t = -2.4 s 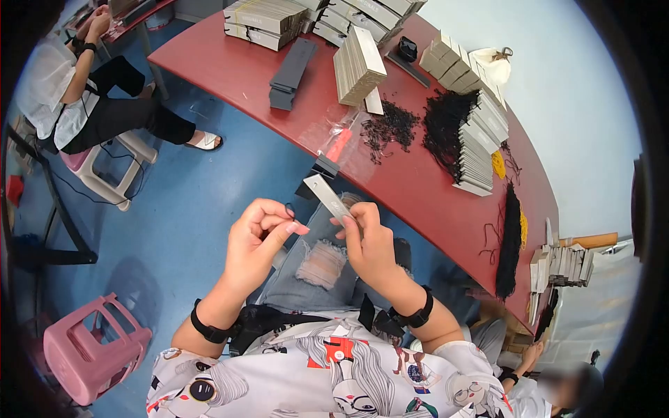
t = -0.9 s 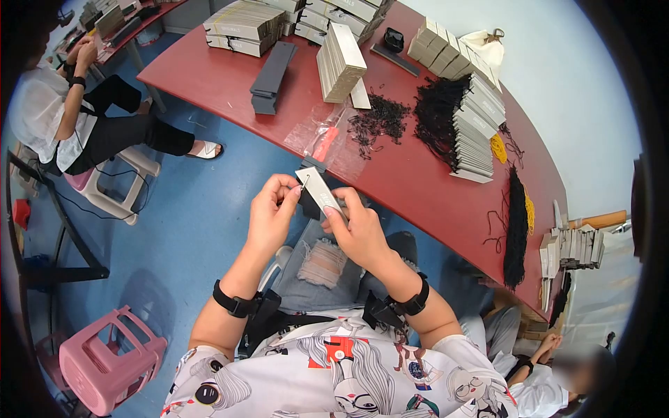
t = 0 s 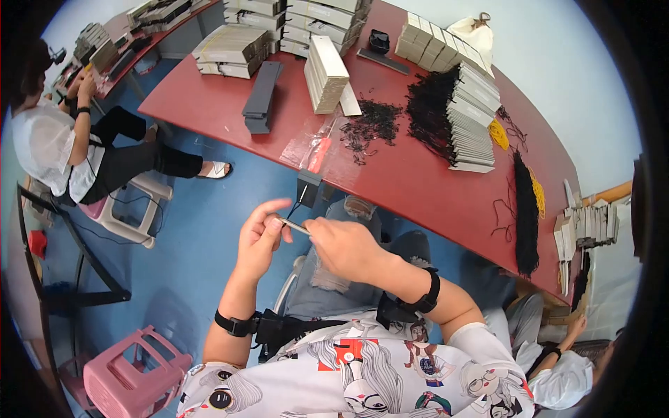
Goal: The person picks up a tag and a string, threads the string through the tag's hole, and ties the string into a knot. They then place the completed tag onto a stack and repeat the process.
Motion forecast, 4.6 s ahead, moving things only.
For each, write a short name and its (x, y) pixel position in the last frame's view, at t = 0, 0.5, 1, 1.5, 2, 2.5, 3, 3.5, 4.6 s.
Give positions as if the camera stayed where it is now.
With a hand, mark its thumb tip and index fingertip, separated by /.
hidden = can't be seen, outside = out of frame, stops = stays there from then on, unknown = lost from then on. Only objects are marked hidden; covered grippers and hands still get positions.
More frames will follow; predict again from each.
grey paper tag: (299, 228) (366, 252) (436, 228) (449, 250) (434, 259) (429, 273) (446, 249) (468, 170) (473, 171)
black string: (292, 212) (356, 225) (440, 228) (446, 228) (438, 238) (471, 229) (413, 254) (444, 152) hidden
left hand: (280, 220)/(287, 206) (341, 233)/(346, 226) (399, 238)/(399, 231) (438, 239)/(439, 200) (438, 270)/(453, 232) (445, 274)/(447, 257) (443, 226)/(448, 222) (422, 138)/(418, 114) (367, 142)/(364, 135)
right hand: (320, 240)/(313, 224) (390, 222)/(375, 222) (497, 217)/(490, 222) (468, 243)/(471, 224) (470, 241)/(463, 238) (539, 213)/(540, 203) (463, 264)/(465, 245) (479, 173)/(489, 163) (570, 123)/(565, 116)

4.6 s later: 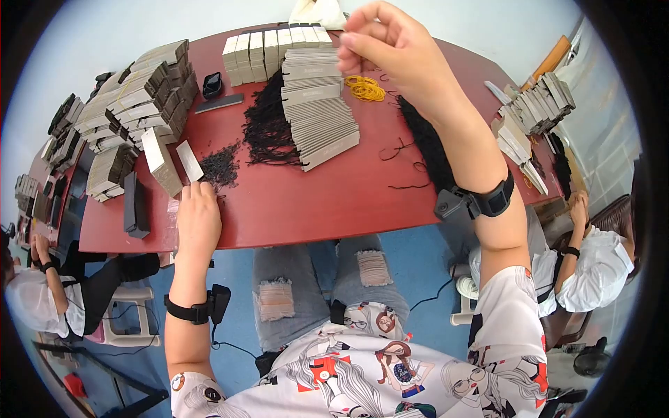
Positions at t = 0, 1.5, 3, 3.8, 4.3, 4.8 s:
black string: (402, 146) (343, 185) (300, 190) (256, 197) (273, 180) (259, 172)
small black safety pin: hidden hidden (216, 192) (256, 198) (249, 173) (249, 176)
left hand: (211, 198)/(206, 194) (217, 193)/(215, 189) (208, 196)/(216, 188) (253, 203)/(250, 190) (244, 176)/(242, 157) (240, 182)/(239, 178)
right hand: (348, 36)/(345, 32) (358, 137)/(359, 129) (305, 190)/(309, 184) (259, 191)/(260, 197) (265, 164)/(265, 162) (255, 173)/(258, 171)

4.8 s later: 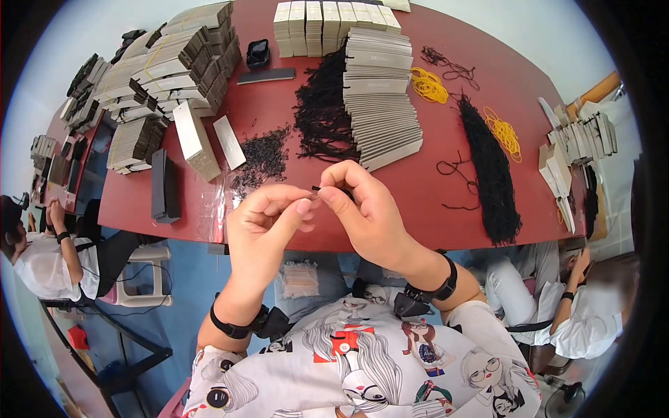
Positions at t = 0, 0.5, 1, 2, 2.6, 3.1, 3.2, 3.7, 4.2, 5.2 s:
black string: (326, 192) (324, 200) (317, 210) (301, 208) (304, 203) (307, 204) (308, 205) (310, 211) (313, 197) (312, 202)
small black safety pin: (315, 196) (305, 196) (309, 210) hidden hidden hidden hidden hidden hidden (318, 207)
left hand: (304, 202)/(302, 196) (294, 202)/(290, 195) (301, 217)/(296, 206) (287, 195)/(287, 194) (291, 205)/(288, 205) (304, 207)/(300, 202) (304, 207)/(300, 202) (299, 204)/(293, 190) (299, 201)/(296, 189) (307, 206)/(305, 202)
right hand: (322, 194)/(325, 190) (318, 201)/(323, 199) (319, 202)/(317, 198) (323, 192)/(322, 200) (311, 193)/(305, 198) (316, 211)/(322, 202) (317, 212)/(323, 202) (317, 211)/(321, 202) (322, 200)/(324, 190) (326, 198)/(326, 191)

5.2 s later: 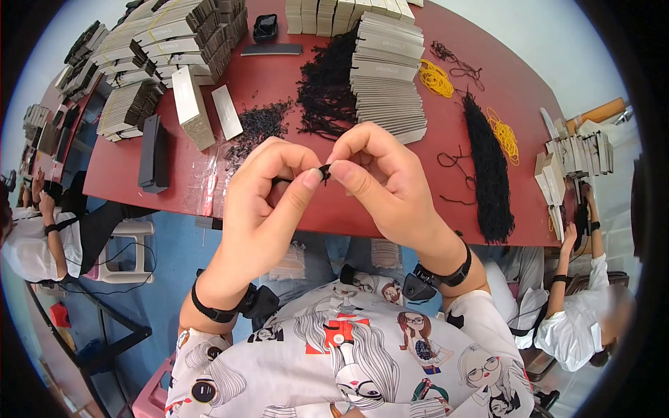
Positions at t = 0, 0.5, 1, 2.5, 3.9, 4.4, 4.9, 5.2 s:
black string: (320, 173) (319, 176) (310, 177) (325, 175) (247, 217) (157, 276) (175, 278) (186, 273)
small black safety pin: (325, 179) (324, 181) hidden hidden (262, 217) (168, 263) (189, 273) hidden
grey paper tag: (185, 94) (185, 94) (185, 94) (185, 94) (185, 94) (185, 94) (168, 94) (230, 247)
left hand: (313, 178)/(311, 173) (311, 180)/(309, 177) (310, 178)/(308, 171) (317, 175)/(315, 171) (229, 231)/(227, 215) (148, 295)/(152, 288) (155, 288)/(155, 278) (186, 280)/(179, 264)
right hand: (336, 170)/(336, 163) (337, 172)/(334, 162) (341, 177)/(340, 170) (347, 183)/(344, 163) (271, 204)/(273, 201) (168, 144)/(190, 130) (176, 128)/(196, 113) (241, 258)/(240, 247)

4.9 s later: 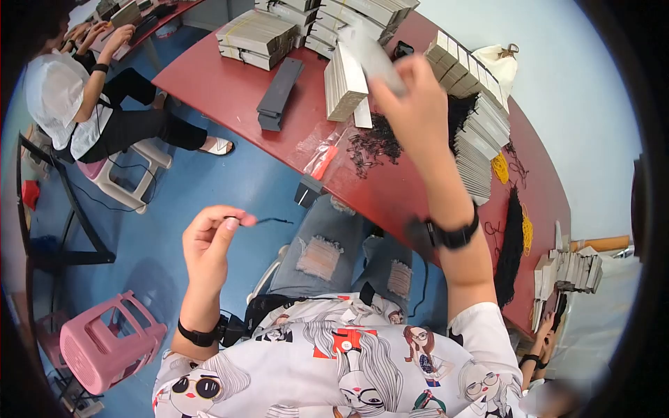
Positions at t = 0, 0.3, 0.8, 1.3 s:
black string: (266, 220) (270, 221) (294, 210) (297, 200)
grey paper tag: (371, 60) (320, 218) (319, 208) (321, 208)
left hand: (231, 219)/(236, 209) (268, 228)/(265, 209) (291, 221)/(285, 207) (297, 197)/(298, 192)
right hand: (371, 92)/(388, 93) (332, 232)/(338, 222) (332, 225)/(336, 216) (332, 224)/(334, 205)

